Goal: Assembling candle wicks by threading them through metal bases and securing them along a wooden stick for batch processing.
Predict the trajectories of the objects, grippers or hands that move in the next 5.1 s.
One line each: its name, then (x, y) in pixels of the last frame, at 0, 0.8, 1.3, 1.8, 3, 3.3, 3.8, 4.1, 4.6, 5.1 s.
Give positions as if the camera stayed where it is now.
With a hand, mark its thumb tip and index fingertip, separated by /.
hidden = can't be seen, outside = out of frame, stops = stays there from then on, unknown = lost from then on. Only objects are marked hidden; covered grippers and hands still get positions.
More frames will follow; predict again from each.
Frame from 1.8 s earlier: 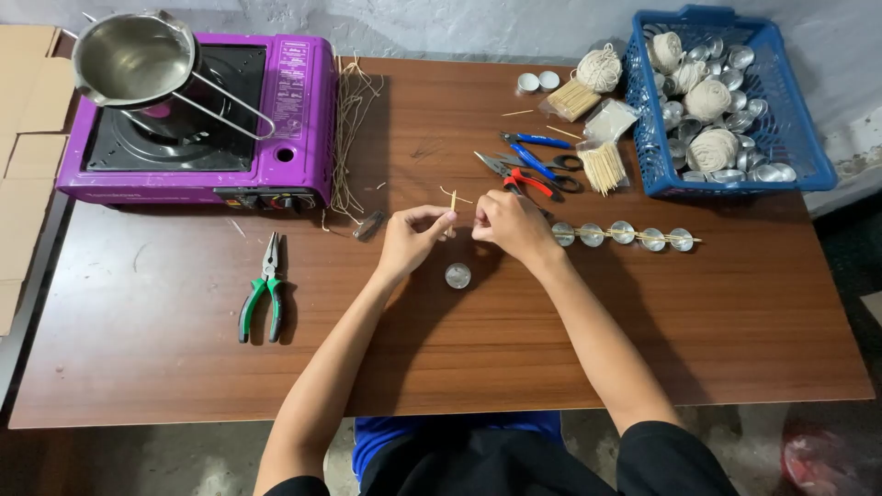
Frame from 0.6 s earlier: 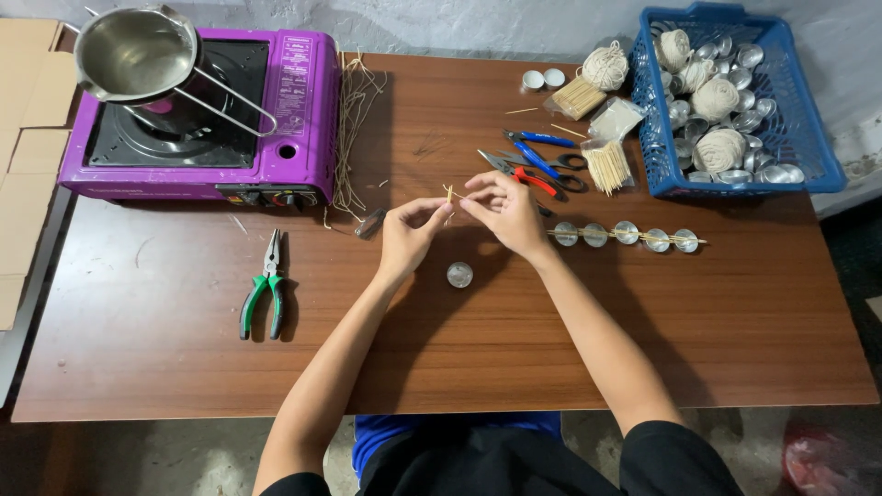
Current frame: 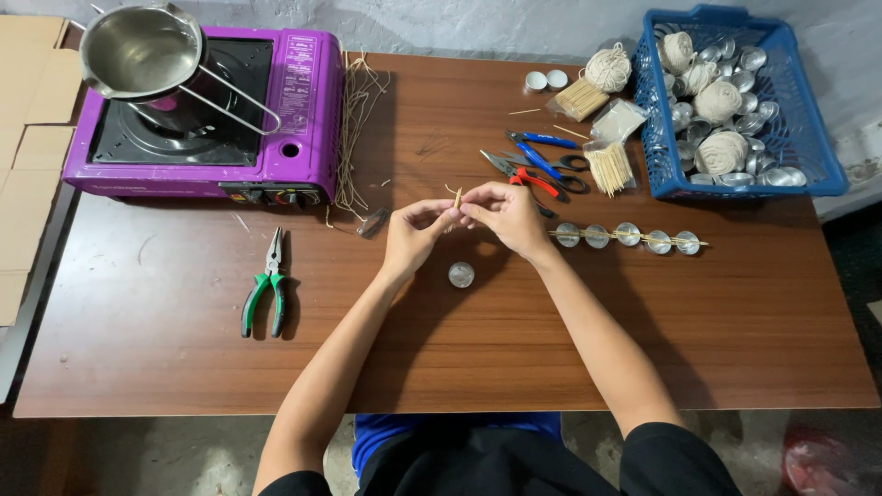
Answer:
left hand: (459, 210)/(454, 198) (460, 210)/(454, 194) (444, 199)/(438, 189) (440, 198)/(446, 197) (450, 210)/(448, 208) (451, 211)/(448, 203) (444, 209)/(449, 213) (442, 211)/(444, 214) (444, 208)/(448, 211) (452, 209)/(444, 201)
right hand: (461, 206)/(461, 197) (462, 199)/(458, 195) (449, 222)/(450, 197) (458, 209)/(457, 196) (460, 223)/(450, 202) (464, 219)/(454, 197) (460, 225)/(451, 202) (457, 226)/(450, 203) (459, 226)/(453, 202) (467, 221)/(458, 200)

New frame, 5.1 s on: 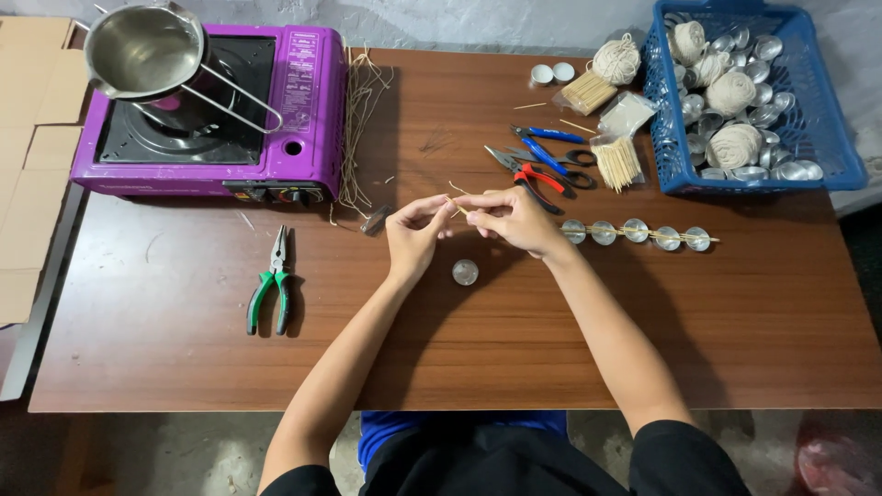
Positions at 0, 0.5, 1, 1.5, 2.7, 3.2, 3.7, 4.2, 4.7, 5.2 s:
small wooden toothpick bundle: (462, 211) (462, 211) (463, 209) (464, 211) (463, 208) (458, 232) (467, 214) (460, 221) (469, 208) (464, 206)
left hand: (455, 205)/(446, 197) (458, 204)/(450, 199) (455, 202)/(449, 196) (453, 201)/(451, 202) (455, 212)/(450, 195) (445, 219)/(438, 221) (457, 216)/(454, 219) (451, 211)/(430, 203) (453, 211)/(445, 223) (457, 206)/(426, 213)
right hand: (470, 217)/(460, 196) (471, 215)/(459, 198) (472, 212)/(462, 194) (471, 216)/(459, 199) (476, 212)/(463, 198) (472, 230)/(461, 225) (476, 216)/(468, 217) (473, 223)/(466, 222) (481, 208)/(474, 210) (473, 208)/(465, 208)

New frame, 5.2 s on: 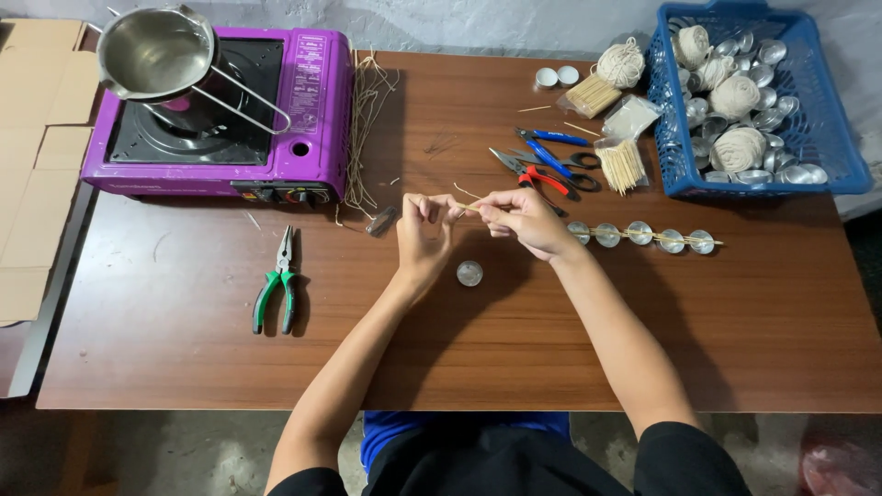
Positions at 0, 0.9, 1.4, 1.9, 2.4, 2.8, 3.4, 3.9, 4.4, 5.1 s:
left hand: (463, 208)/(432, 214) (464, 218)/(453, 224) (459, 215)/(446, 209) (472, 219)/(466, 203) (468, 219)/(464, 199) (469, 218)/(465, 204) (463, 212)/(458, 205) (462, 211)/(456, 204) (459, 209)/(454, 200) (465, 205)/(462, 199)
right hand: (480, 210)/(471, 210) (487, 220)/(480, 223) (495, 204)/(487, 197) (485, 212)/(476, 206) (485, 214)/(476, 207) (483, 221)/(473, 217) (471, 212)/(471, 217) (470, 212)/(471, 215) (467, 214)/(470, 216) (470, 210)/(468, 208)

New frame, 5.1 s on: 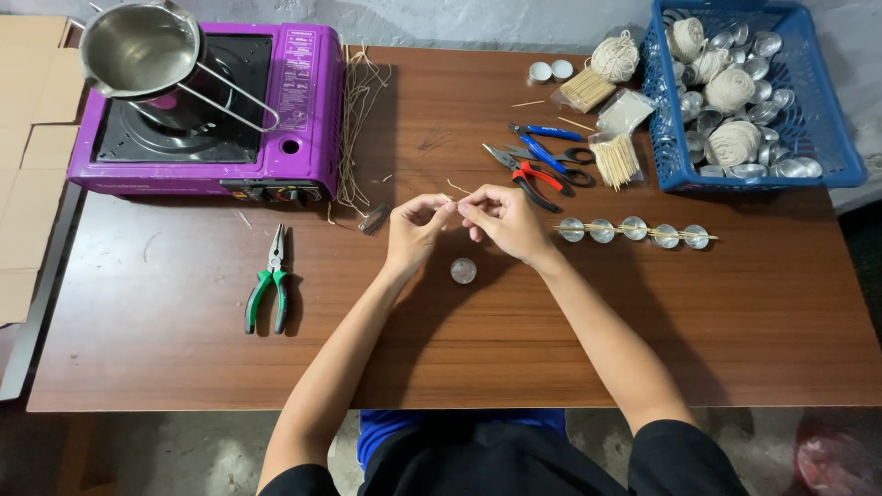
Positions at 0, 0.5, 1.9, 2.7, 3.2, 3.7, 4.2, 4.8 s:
red and black needle-nose pliers: (521, 168) (521, 168) (497, 205) (491, 228) stops
left hand: (457, 202)/(454, 196) (440, 199)/(438, 199) (444, 199)/(441, 181) (453, 207)/(450, 189) (454, 206)/(444, 188) (455, 200)/(452, 195) (459, 197)/(457, 195) (461, 198)/(459, 195)
right hand: (462, 206)/(459, 205) (549, 169)/(551, 162) (514, 219)/(524, 225) (498, 248)/(509, 244) (492, 248)/(501, 241) stops

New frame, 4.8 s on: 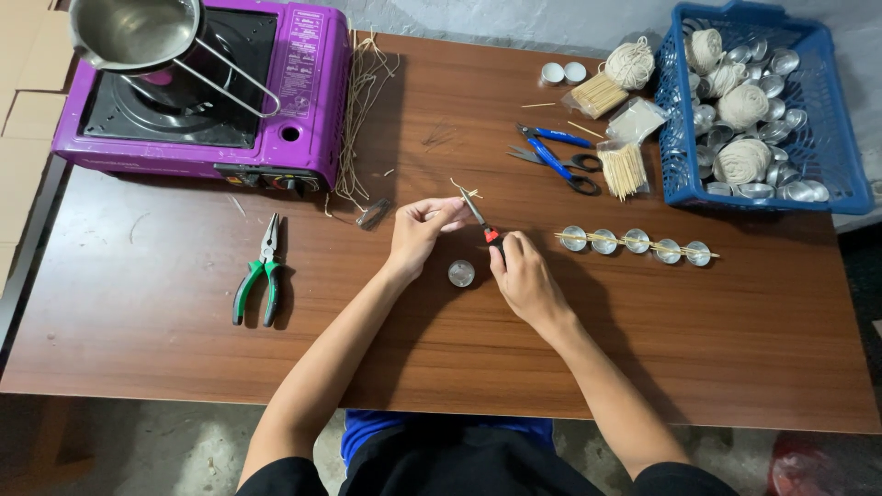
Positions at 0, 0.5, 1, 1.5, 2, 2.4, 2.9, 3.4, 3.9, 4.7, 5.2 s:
small wooden toothpick bundle: (469, 196) (468, 196) (472, 196) (467, 194) (466, 193) (467, 194) (469, 196) (470, 198) (470, 198) (455, 183) (429, 181)
red and black needle-nose pliers: (491, 236) (492, 235) (495, 235) (491, 235) (487, 235) (489, 236) (489, 235) (489, 234) (490, 235) (503, 224) (512, 176)
left hand: (464, 201)/(462, 197) (462, 201)/(460, 196) (462, 199)/(465, 198) (459, 198)/(456, 192) (459, 199)/(451, 186) (458, 202)/(446, 180) (459, 204)/(448, 178) (462, 204)/(450, 178) (463, 204)/(451, 178) (445, 192)/(438, 174) (424, 184)/(428, 174)
right hand: (490, 250)/(500, 246) (490, 251)/(505, 249) (492, 251)/(507, 253) (491, 252)/(500, 241) (487, 250)/(498, 247) (489, 251)/(501, 250) (488, 251)/(502, 250) (489, 251)/(503, 249) (490, 250)/(504, 251) (501, 244)/(515, 242) (509, 192)/(532, 183)

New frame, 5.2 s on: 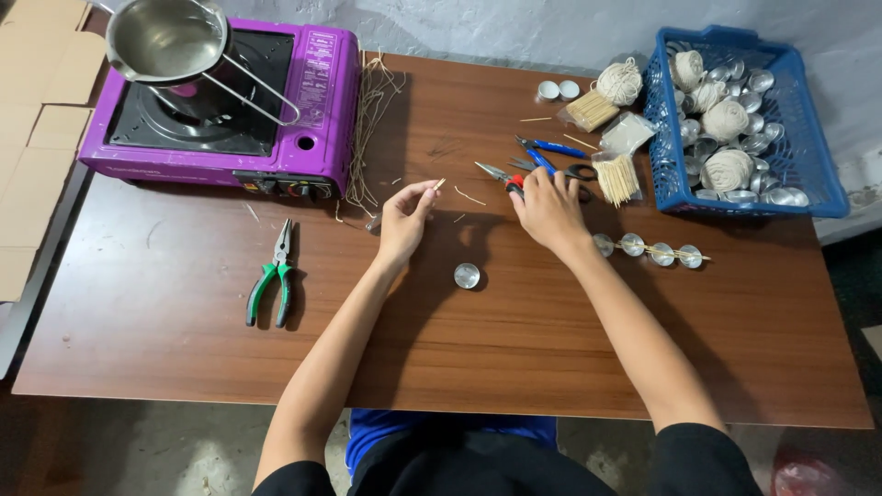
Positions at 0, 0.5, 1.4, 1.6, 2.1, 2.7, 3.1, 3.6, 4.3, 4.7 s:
small wooden toothpick bundle: (437, 186) (440, 183) (446, 202) (461, 205) (479, 212) (487, 218) (494, 216) (495, 216) (487, 223) (487, 226)
left hand: (432, 189)/(436, 180) (437, 191)/(441, 175) (440, 190)/(441, 180) (449, 198)/(448, 193) (465, 206)/(466, 207) (469, 216)/(470, 209) (477, 220)/(477, 216) (483, 227)/(476, 215) stops
right hand: (512, 198)/(532, 190) (493, 202)/(496, 192) (478, 240)/(476, 224) (480, 227)/(478, 218) (493, 217)/(491, 212) (500, 221)/(497, 219) (505, 214)/(506, 210) (495, 215)/(494, 211) (489, 222)/(489, 217) (491, 223)/(487, 223)

